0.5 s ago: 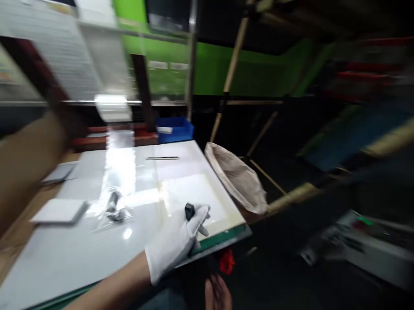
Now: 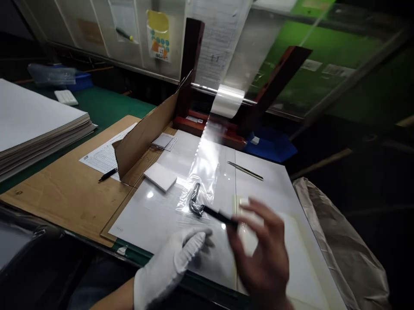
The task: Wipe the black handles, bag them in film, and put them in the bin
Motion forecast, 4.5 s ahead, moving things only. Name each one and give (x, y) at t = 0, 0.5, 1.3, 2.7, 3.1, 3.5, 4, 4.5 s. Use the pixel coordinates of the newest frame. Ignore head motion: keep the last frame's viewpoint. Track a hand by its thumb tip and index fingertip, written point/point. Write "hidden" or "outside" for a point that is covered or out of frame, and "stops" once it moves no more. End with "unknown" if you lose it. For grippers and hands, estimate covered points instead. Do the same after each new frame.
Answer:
black curved handle: (220, 217) (196, 199) (187, 220) stops
black curved handle: (195, 200) (204, 185) (196, 206) stops
clear film wrap: (201, 188) (201, 188) (195, 215) (195, 214) (191, 214) stops
slim craft knife: (246, 171) (246, 171) (246, 171) (250, 169) (219, 161) (245, 178) (251, 184) (251, 184)
right hand: (229, 225)/(229, 217) (203, 169)/(204, 169) (201, 251)/(204, 253) (245, 168)/(243, 168) (211, 160)/(204, 162) (238, 173)/(237, 171) (218, 172)/(217, 176) (211, 242)/(200, 238)

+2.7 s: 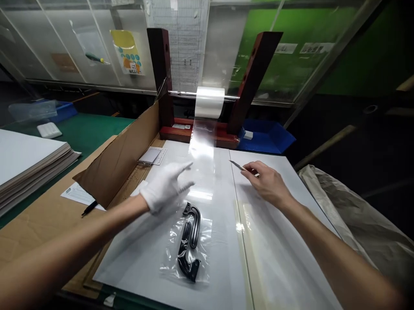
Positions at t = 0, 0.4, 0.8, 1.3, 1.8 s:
slim craft knife: (246, 171) (211, 168) (241, 182) (249, 189) (249, 189)
left hand: (194, 185)/(194, 164) (193, 182)/(194, 160) (193, 181)/(194, 163) (195, 184)/(197, 169) (177, 266)/(185, 274)
right hand: (240, 170)/(238, 170) (202, 169)/(196, 171) (234, 178)/(233, 175) (210, 182)/(211, 186) (211, 275)/(195, 273)

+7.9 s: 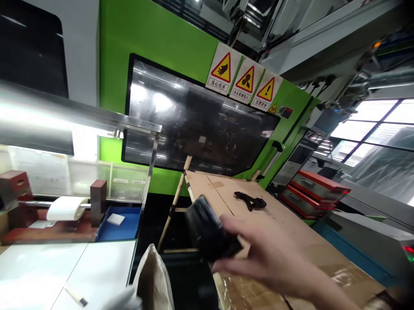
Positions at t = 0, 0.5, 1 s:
stack of black handles: (210, 231) (77, 295) outside

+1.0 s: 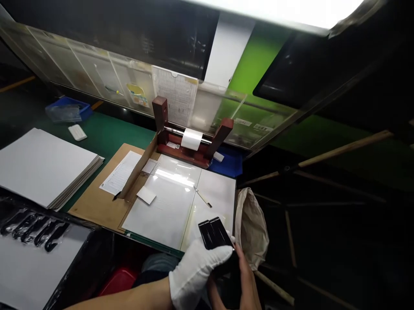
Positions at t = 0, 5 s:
right hand: (213, 265)/(234, 244) outside

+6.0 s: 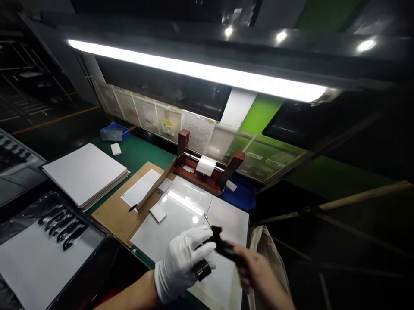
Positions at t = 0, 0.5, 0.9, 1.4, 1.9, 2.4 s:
stack of black handles: (202, 263) (185, 249) (180, 252) (183, 255) (185, 261) (220, 258)
black curved handle: (224, 245) hidden hidden hidden hidden (163, 253)
left hand: (211, 264)/(218, 246) (194, 245)/(199, 254) (190, 248)/(198, 248) (187, 261)/(198, 248) (189, 271)/(201, 255) (172, 256)/(174, 240)
right hand: (225, 243)/(218, 250) (194, 257)/(192, 263) (175, 277)/(195, 253) (182, 280)/(198, 258) (185, 289)/(199, 267) (218, 260)/(224, 261)

